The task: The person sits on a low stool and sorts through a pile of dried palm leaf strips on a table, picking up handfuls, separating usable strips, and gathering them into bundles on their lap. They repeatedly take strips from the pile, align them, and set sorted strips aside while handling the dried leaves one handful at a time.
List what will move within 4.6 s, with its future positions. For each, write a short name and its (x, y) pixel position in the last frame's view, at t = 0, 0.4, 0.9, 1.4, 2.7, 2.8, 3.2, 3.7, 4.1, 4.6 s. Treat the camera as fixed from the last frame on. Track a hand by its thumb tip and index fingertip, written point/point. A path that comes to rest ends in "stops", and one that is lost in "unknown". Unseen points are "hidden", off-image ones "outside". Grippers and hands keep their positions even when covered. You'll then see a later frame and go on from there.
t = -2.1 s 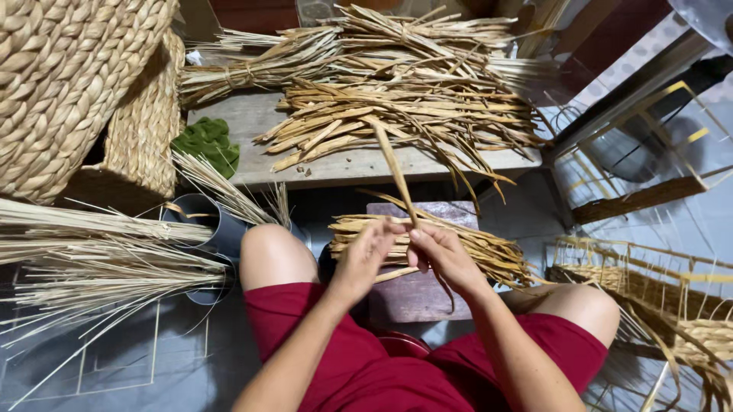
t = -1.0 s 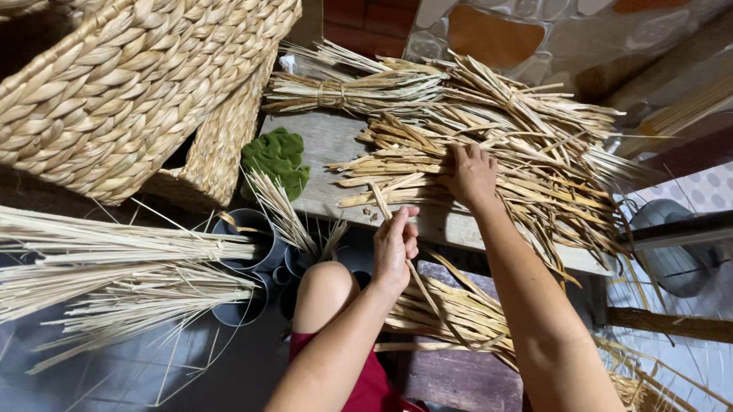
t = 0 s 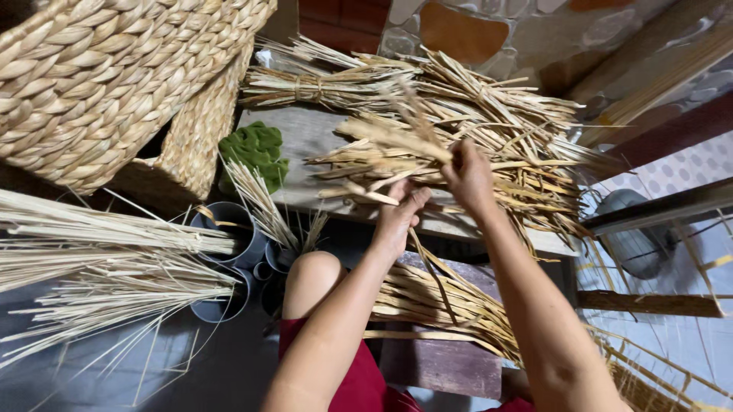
handful of dried palm leaf strips: (441, 158) (415, 191) (398, 195) (397, 209) (422, 275) (432, 291) (438, 312) (440, 319) (453, 336) (442, 330)
left hand: (425, 191)/(416, 177) (418, 172)/(417, 170) (401, 171)/(405, 173) (399, 179)/(401, 183) (461, 305)/(468, 294) (476, 327)/(483, 314) (487, 374)/(494, 357) (491, 390)/(498, 359) (497, 405)/(507, 376) (493, 408)/(505, 389)
right hand: (444, 166)/(451, 155) (430, 216)/(436, 206) (443, 209)/(460, 182) (420, 238)/(426, 202) (487, 330)/(497, 298) (492, 348)/(505, 313) (494, 362)/(505, 331) (507, 358)/(523, 337) (536, 364)/(549, 346) (527, 403)/(538, 384)

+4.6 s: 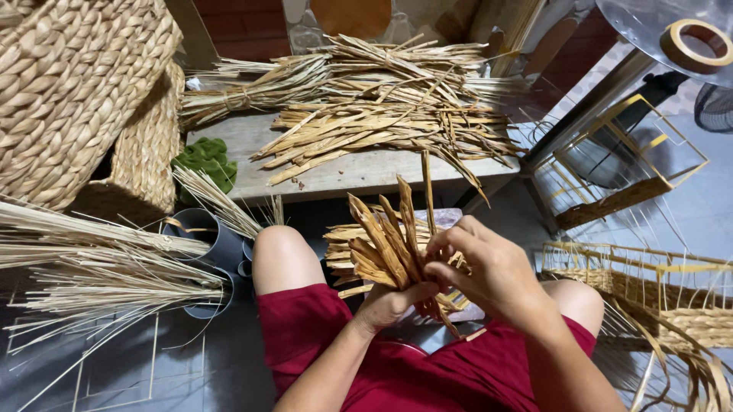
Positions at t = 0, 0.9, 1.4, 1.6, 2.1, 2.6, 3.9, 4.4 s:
handful of dried palm leaf strips: (403, 261) (412, 262) (422, 270) (420, 271) (420, 272) (418, 272) (362, 228) (416, 272)
left hand: (435, 291)/(442, 274) (439, 295)/(454, 278) (447, 304)/(459, 283) (441, 305)/(450, 277) (441, 302)/(451, 276) (439, 301)/(445, 284) (385, 225)/(382, 213) (378, 266)/(383, 258)
right hand: (434, 260)/(438, 241) (433, 236)/(426, 219) (398, 219)/(374, 191) (390, 228)/(368, 211) (398, 229)/(368, 201) (425, 211)/(392, 195) (425, 284)/(416, 228) (451, 277)/(457, 263)

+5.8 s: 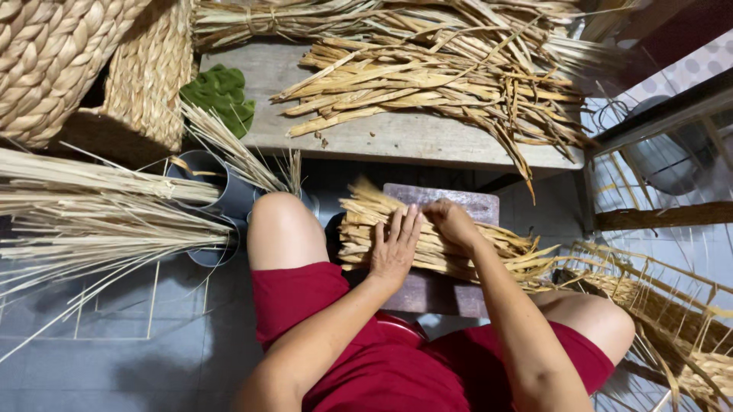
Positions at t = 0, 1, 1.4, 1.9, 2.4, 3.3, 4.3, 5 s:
handful of dried palm leaf strips: (424, 94) (424, 94) (418, 95) (436, 82) (409, 129) (394, 159) (398, 145) (308, 140)
left hand: (408, 240)/(419, 212) (417, 237)/(418, 214) (418, 238)/(417, 213) (420, 277)/(430, 210) (395, 135)/(399, 129) (382, 141)/(379, 137) (395, 136)/(392, 124) (319, 143)/(322, 137)
right hand: (423, 210)/(419, 206) (401, 109)/(407, 68) (393, 109)/(406, 81) (420, 94)/(426, 65) (400, 141)/(404, 112) (407, 117)/(430, 69) (407, 144)/(404, 129) (427, 113)/(423, 97)

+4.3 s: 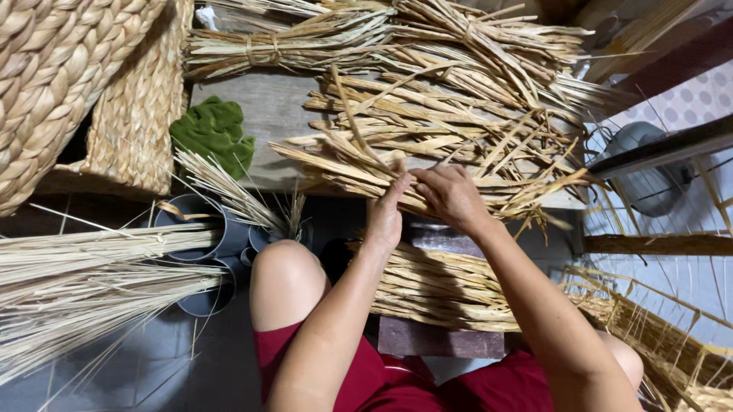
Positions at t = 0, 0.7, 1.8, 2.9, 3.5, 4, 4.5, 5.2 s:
handful of dried palm leaf strips: (407, 187) (324, 199) (451, 340) (444, 339) (442, 330) (450, 324) (448, 318) (457, 337)
single dried palm leaf strip: hidden (323, 91) (483, 265) (565, 329) (678, 356) (496, 325) hidden hidden
left hand: (406, 181)/(401, 165) (338, 205)/(340, 198) (431, 344)/(445, 326) (456, 353)/(460, 326) (456, 338)/(461, 325) (473, 338)/(485, 304) (474, 337)/(483, 313) (476, 352)/(487, 322)
right hand: (418, 188)/(414, 171) (436, 152)/(431, 135) (495, 358)/(485, 296) (543, 343)/(521, 333) (665, 353)/(641, 342) (517, 358)/(505, 350) (488, 369)/(484, 344) (495, 327)/(495, 317)

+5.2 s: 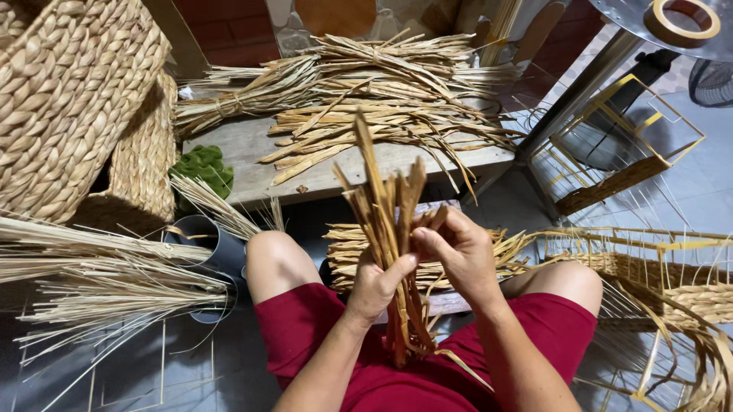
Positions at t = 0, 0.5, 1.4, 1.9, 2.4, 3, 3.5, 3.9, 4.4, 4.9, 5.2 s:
handful of dried palm leaf strips: (395, 252) (402, 261) (423, 253) (412, 250) (415, 259) (416, 265) (415, 267) (417, 270) (415, 266) (347, 191) (385, 222)
left hand: (412, 258)/(416, 234) (429, 279)/(435, 259) (455, 271)/(450, 211) (442, 255)/(441, 220) (446, 266)/(438, 211) (450, 269)/(440, 215) (448, 271)/(442, 222) (445, 280)/(442, 233) (440, 274)/(445, 241) (375, 182)/(382, 176) (334, 222)/(320, 199)
right hand: (420, 234)/(419, 227) (442, 204)/(419, 167) (416, 203)/(370, 168) (438, 232)/(436, 196) (432, 246)/(439, 235) (439, 240)/(446, 232) (441, 234)/(449, 225) (442, 230)/(406, 172) (444, 236)/(395, 184) (408, 292)/(393, 234) (534, 249)/(524, 216)

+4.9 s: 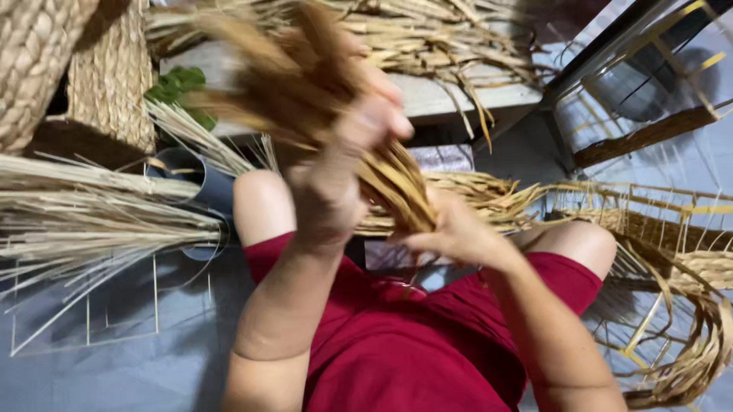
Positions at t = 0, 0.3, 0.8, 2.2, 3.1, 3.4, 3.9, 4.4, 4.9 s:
handful of dried palm leaf strips: (344, 126) (386, 165) (426, 197) (432, 205) stops
handful of dried palm leaf strips: (418, 46) (418, 46) (418, 46) (418, 46) (418, 46) (418, 46) outside outside (256, 2)
left hand: (370, 111)/(381, 105) (320, 163)/(306, 133) (356, 202)/(357, 203) (387, 227)/(403, 191) (411, 185)/(404, 154) (406, 158)/(402, 141) (398, 142)/(391, 126) (371, 93)/(371, 87) (310, 60)/(324, 60)
right hand: (405, 244)/(394, 179) (552, 205)/(548, 166) (496, 213)/(493, 195) (601, 199)/(613, 173) (419, 102)/(415, 77) (338, 70)/(330, 17) (344, 91)/(338, 39) (348, 42)/(350, 24) (340, 88)/(329, 56)

